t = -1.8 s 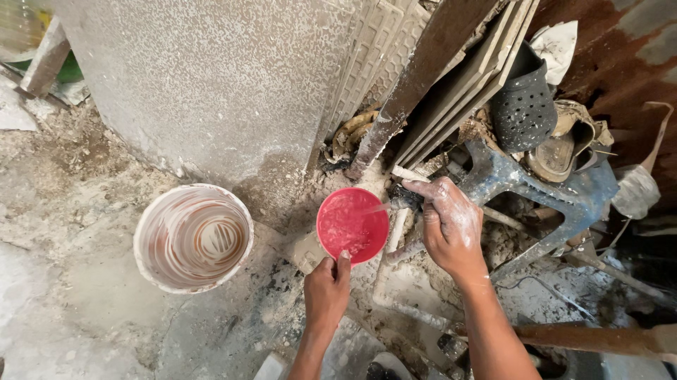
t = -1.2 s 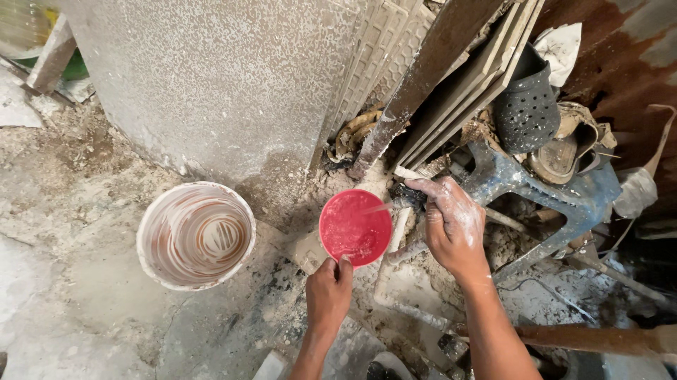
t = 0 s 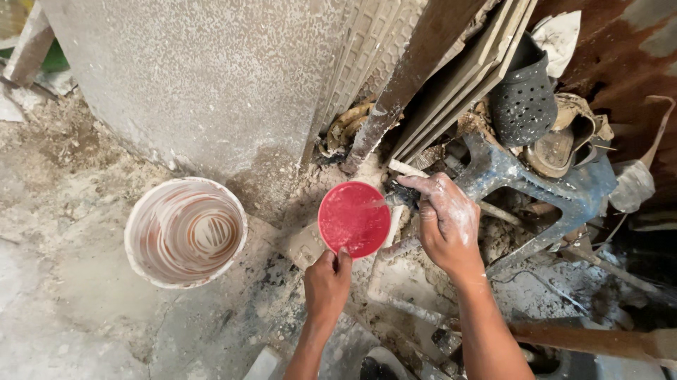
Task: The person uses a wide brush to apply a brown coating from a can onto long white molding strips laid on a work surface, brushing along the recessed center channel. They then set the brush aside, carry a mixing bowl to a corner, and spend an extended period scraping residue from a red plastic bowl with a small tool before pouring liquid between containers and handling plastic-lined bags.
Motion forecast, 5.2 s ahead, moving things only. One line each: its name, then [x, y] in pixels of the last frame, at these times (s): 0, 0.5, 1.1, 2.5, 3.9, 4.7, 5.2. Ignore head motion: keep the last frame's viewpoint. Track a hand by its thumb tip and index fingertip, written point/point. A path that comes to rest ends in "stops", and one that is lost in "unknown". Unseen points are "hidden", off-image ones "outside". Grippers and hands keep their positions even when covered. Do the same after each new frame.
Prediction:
pink plastic water dipper: [354, 220] [363, 217] [359, 214] [205, 238] [103, 218] [304, 175] outside
left hand: [344, 252]/[343, 268] [352, 249]/[350, 267] [348, 247]/[347, 265] [215, 275]/[213, 292] [146, 264]/[135, 260] [295, 230]/[290, 228] [250, 65]/[253, 37]
right hand: [425, 197]/[405, 179] [426, 197]/[405, 179] [428, 200]/[403, 185] [412, 234]/[392, 247] [303, 248]/[295, 247] [433, 238]/[429, 218] [391, 239]/[395, 210]

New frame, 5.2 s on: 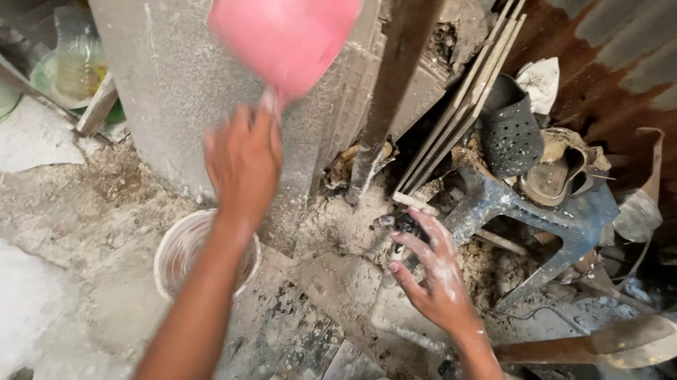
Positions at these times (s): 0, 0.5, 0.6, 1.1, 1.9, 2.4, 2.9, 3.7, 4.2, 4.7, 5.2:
pink plastic water dipper: [286, 37] [362, 3] outside outside [138, 201] [118, 256] [144, 260] [254, 233] [298, 237] [293, 249] [114, 284]
plaster-streaked orange bucket: [196, 253] [196, 253] [196, 253] [196, 253] [196, 253] [195, 261] [221, 268] [248, 292] [240, 261] [234, 235] [210, 256]
right hand: [393, 265]/[396, 238] [394, 264]/[395, 250] [394, 263]/[395, 248] [399, 258]/[401, 243] [386, 280]/[387, 268] [275, 274]/[281, 265] [263, 243]/[268, 251] [314, 271]/[312, 281] [316, 263]/[312, 272] [317, 264]/[316, 265] [326, 276]/[326, 273]

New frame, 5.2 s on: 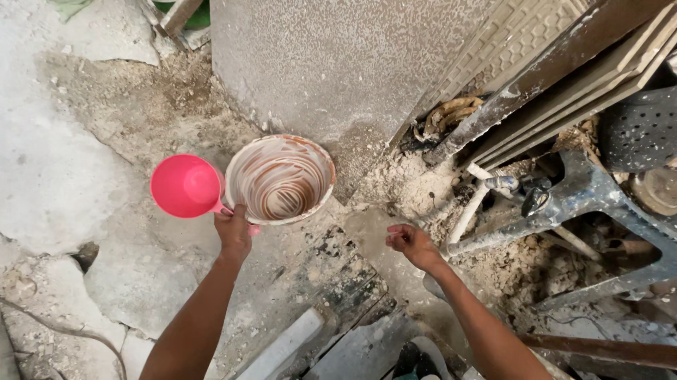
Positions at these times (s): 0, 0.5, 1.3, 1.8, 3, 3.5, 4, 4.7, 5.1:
pink plastic water dipper: [187, 186] [198, 161] [418, 195] [424, 197] [436, 193] [438, 189] [449, 201] [442, 198] [442, 194]
plaster-streaked orange bucket: [279, 180] [276, 199] stops
black faucet handle: [534, 201] [534, 201] [524, 182] [528, 186] [518, 178] stops
left hand: [244, 192]/[240, 189] [218, 190]/[208, 193] [403, 234]/[394, 228] [413, 233]/[403, 236] [415, 221]/[406, 230] [419, 220]/[408, 224] [423, 226]/[412, 233] stops
right hand: [385, 229]/[383, 227] [424, 223]/[415, 222] [498, 170]/[507, 161] [501, 174]/[512, 160] [533, 188]/[515, 166] stops

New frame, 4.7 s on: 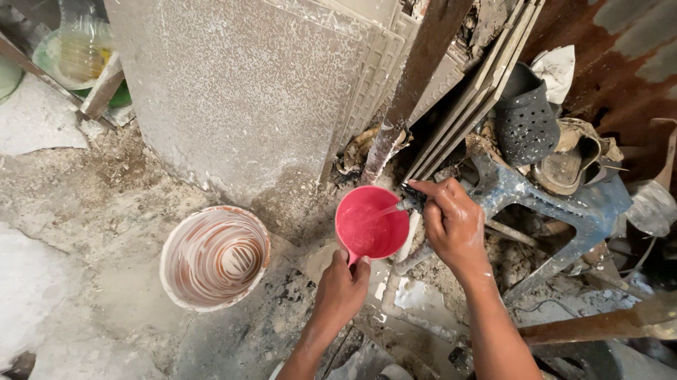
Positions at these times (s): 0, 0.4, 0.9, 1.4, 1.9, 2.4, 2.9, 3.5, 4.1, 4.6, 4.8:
left hand: [365, 258]/[354, 266] [364, 256]/[358, 263] [364, 259]/[357, 265] [362, 263]/[357, 268] [359, 262]/[353, 269] [360, 261]/[353, 270] [359, 256]/[352, 265] [351, 256]/[349, 264] [356, 260]/[351, 271] stops

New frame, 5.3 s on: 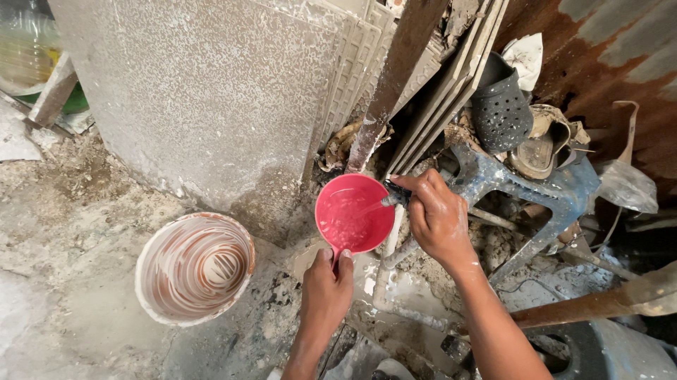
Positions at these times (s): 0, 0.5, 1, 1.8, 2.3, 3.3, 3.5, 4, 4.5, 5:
left hand: [346, 259]/[343, 269] [347, 258]/[342, 269] [344, 258]/[342, 271] [346, 258]/[343, 270] [343, 253]/[342, 267] [345, 257]/[339, 270] [343, 257]/[336, 271] [338, 263]/[333, 278] [339, 265]/[333, 280] [337, 256]/[338, 274]

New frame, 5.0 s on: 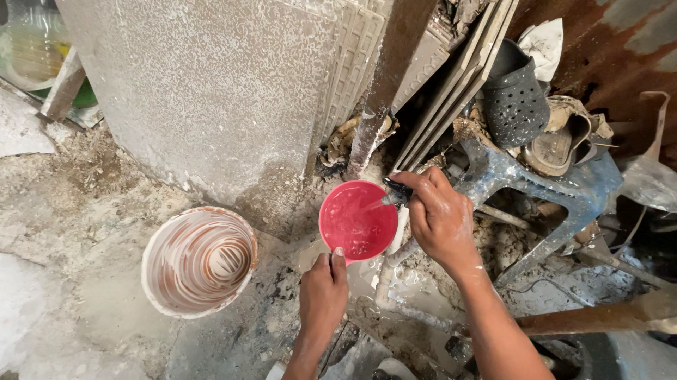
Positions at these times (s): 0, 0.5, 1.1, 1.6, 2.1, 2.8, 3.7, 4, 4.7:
black faucet handle: [400, 188] [400, 189] [403, 188] [402, 188] [403, 189] [403, 189] [402, 191] [402, 192] [411, 201]
right hand: [423, 194]/[399, 178] [423, 196]/[400, 179] [426, 196]/[402, 177] [426, 196]/[402, 176] [427, 197]/[402, 177] [427, 196]/[402, 177] [428, 197]/[401, 178] [428, 197]/[401, 179] [432, 204]/[407, 202]

